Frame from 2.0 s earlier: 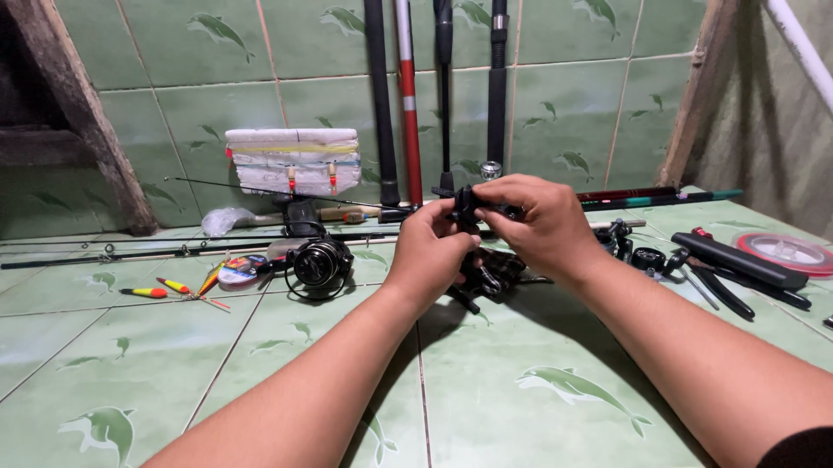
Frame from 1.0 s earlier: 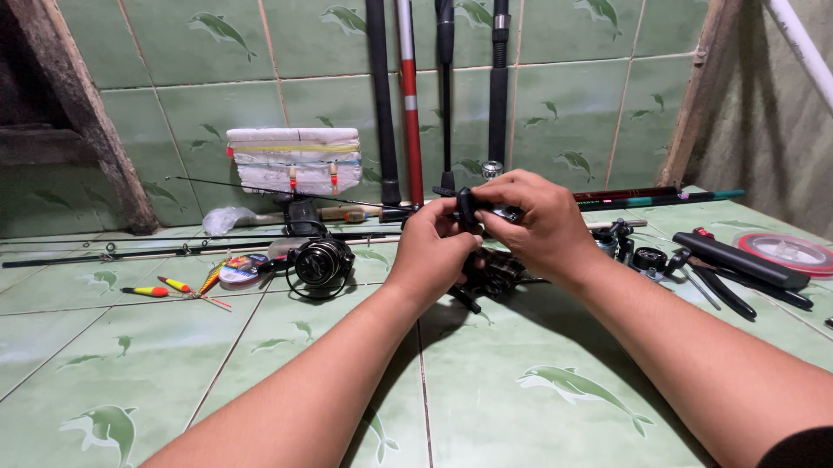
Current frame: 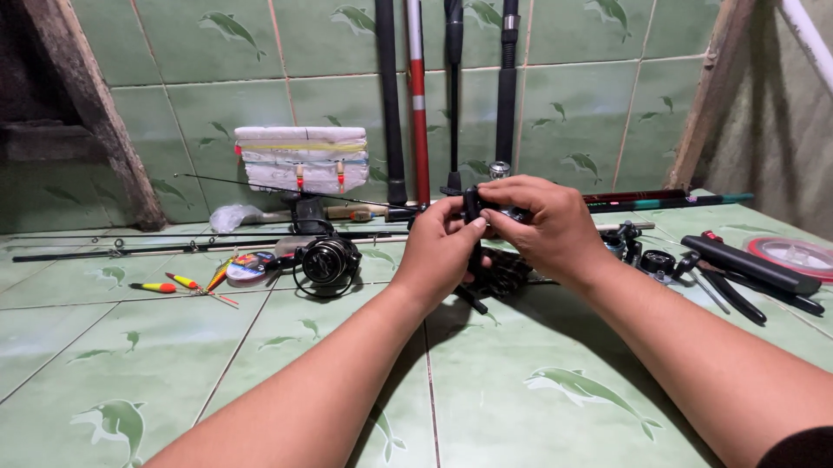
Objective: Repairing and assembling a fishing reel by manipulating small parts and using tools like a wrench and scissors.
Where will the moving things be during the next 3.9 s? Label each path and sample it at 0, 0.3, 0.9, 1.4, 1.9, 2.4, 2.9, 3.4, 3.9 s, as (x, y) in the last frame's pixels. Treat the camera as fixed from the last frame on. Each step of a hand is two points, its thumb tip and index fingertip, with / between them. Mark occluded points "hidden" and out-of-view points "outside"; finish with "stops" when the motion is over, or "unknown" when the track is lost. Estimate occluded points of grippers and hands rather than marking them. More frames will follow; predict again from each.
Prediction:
left hand: (480, 221)/(480, 205) (473, 210)/(478, 204) (470, 212)/(478, 200) (460, 208)/(472, 201) (458, 200)/(463, 181) (448, 205)/(463, 186) (470, 203)/(464, 192) (468, 212)/(461, 197) (470, 208)/(463, 184)

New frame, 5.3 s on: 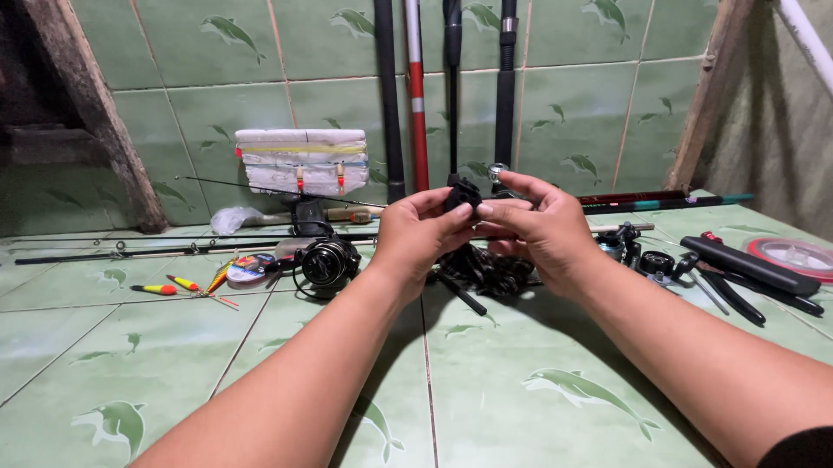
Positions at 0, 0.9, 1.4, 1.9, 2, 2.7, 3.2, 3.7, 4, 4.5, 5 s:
black fishing reel body: (465, 200) (472, 200) (473, 198) (474, 201) (475, 201) (473, 206) (475, 205) (473, 187) (478, 186) (486, 202) (478, 206)
left hand: (470, 204)/(454, 188) (473, 210)/(461, 198) (464, 199)/(464, 197) (469, 201)/(464, 203) (470, 199)/(463, 202) (458, 192)/(462, 193) (473, 210)/(465, 211) (472, 191)/(460, 197) (478, 196)/(461, 205) (468, 193)/(469, 202) (456, 197)/(466, 212)
right hand: (481, 210)/(504, 178) (490, 205)/(515, 171) (489, 204)/(514, 170) (492, 205)/(515, 168) (494, 205)/(515, 169) (493, 207)/(511, 173) (494, 209)/(512, 171) (491, 191)/(508, 176) (482, 185)/(495, 177) (487, 189)/(517, 168) (482, 193)/(512, 168)

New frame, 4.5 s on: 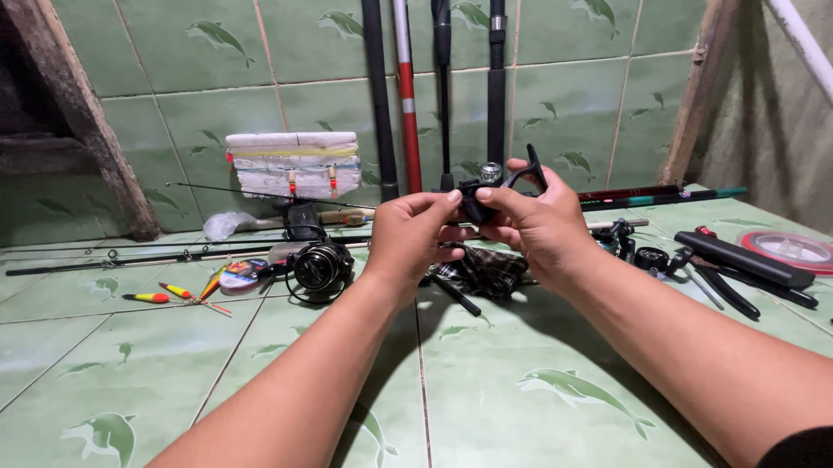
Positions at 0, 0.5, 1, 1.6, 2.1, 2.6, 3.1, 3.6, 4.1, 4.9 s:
left hand: (459, 194)/(461, 203) (447, 198)/(458, 213) (459, 198)/(450, 200) (472, 225)/(464, 185) (469, 237)/(462, 192) (472, 241)/(467, 192) (460, 207)/(457, 201) (453, 206)/(457, 206) (463, 215)/(461, 202) (449, 199)/(450, 212)
right hand: (479, 190)/(509, 167) (473, 194)/(503, 168) (488, 184)/(502, 167) (504, 186)/(494, 183) (500, 188)/(490, 189) (479, 204)/(492, 193) (485, 190)/(501, 172) (480, 202)/(493, 181) (488, 194)/(497, 186) (472, 211)/(494, 184)

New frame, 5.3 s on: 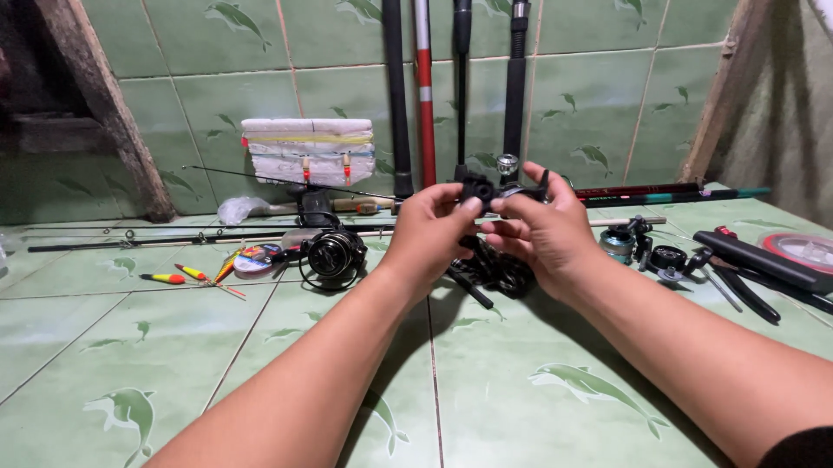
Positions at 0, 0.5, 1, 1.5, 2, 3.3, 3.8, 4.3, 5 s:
black fishing reel body: (482, 194) (476, 193) (596, 196) (683, 181) (682, 232) (655, 237) stops
black and white plaid cloth: (498, 272) (498, 272) (498, 272) (498, 272) hidden (476, 248) (535, 182) (798, 236) (736, 264)
left hand: (476, 199)/(469, 193) (457, 182)/(461, 173) (561, 201)/(564, 184) (643, 182)/(640, 178) (640, 192)/(639, 207) (450, 235)/(461, 211) (512, 179)/(498, 183) (736, 248)/(748, 246) (630, 197)/(629, 204)
right hand: (496, 204)/(523, 174) (490, 227)/(496, 212) (626, 225)/(623, 216) (709, 209)/(707, 203) (697, 235)/(689, 226) (501, 262)/(500, 253) (539, 203)/(534, 157) (818, 223)/(780, 212) (643, 149)/(642, 147)

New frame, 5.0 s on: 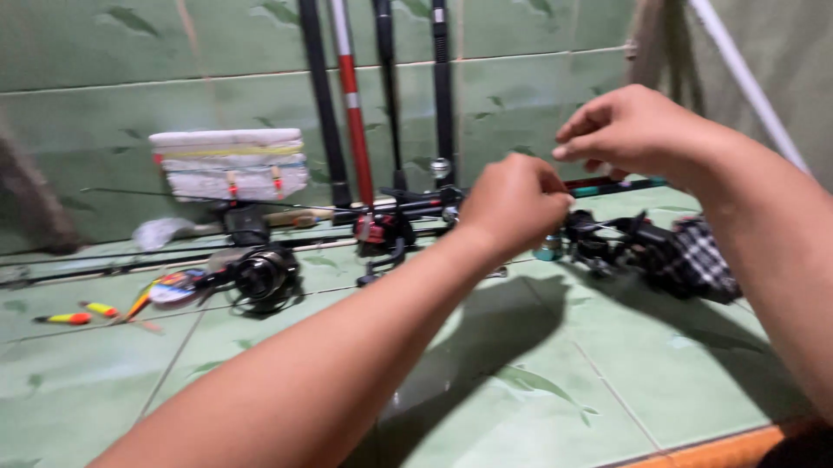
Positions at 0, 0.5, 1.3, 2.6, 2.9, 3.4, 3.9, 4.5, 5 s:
red and black spinning reel: (381, 234) (383, 231) (364, 203) (366, 222) (361, 223) (350, 230) (361, 247) (360, 255) (360, 255)
left hand: (556, 203)/(558, 210) (335, 216)/(343, 211) (358, 207)/(357, 199) (380, 247)/(356, 217) (370, 244)/(354, 219) (361, 244)/(346, 224) (367, 272)/(353, 232) (514, 224)/(539, 195) (748, 326)/(738, 310)
right hand: (566, 157)/(567, 154) (395, 216)/(386, 197) (400, 215)/(396, 209) (403, 227)/(403, 235) (412, 236)/(412, 243) (403, 275)/(422, 280) (438, 242)/(447, 244) (726, 242)/(749, 250) (821, 287)/outside

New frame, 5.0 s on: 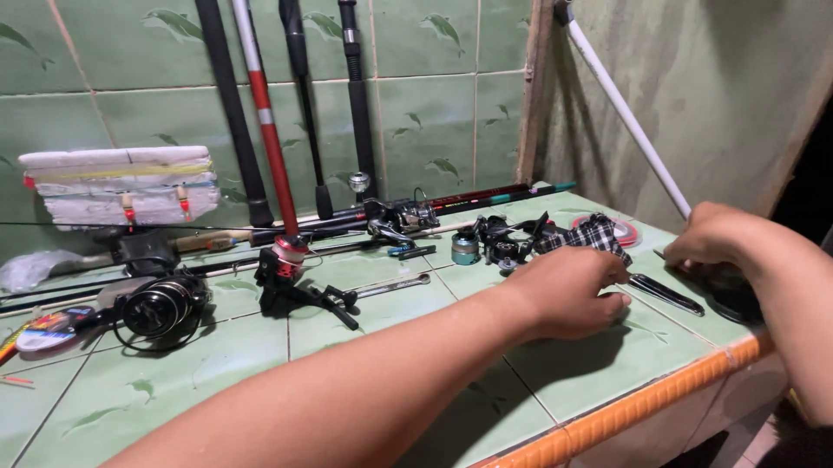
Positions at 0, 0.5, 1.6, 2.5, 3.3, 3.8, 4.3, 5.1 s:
red and black spinning reel: (282, 272) (282, 272) (282, 272) (282, 272) (244, 311) (225, 241) stops
black-handled scissors: (720, 286) (680, 228) (269, 218) (313, 194) (314, 216) (320, 187) (294, 237) (278, 260)
left hand: (619, 302)/(613, 289) (511, 251)/(522, 240) (226, 182)/(232, 188) (258, 254)/(236, 252) (243, 339)/(217, 270) (222, 225)/(219, 208) (179, 198)/(232, 232) (168, 204)/(226, 235)
right hand: (674, 263)/(683, 270) (631, 197)/(647, 209) (271, 259)/(261, 237) (326, 234)/(315, 221) (320, 241)/(327, 253) (333, 181)/(308, 196) (313, 241)/(284, 237) (300, 275)/(291, 276)

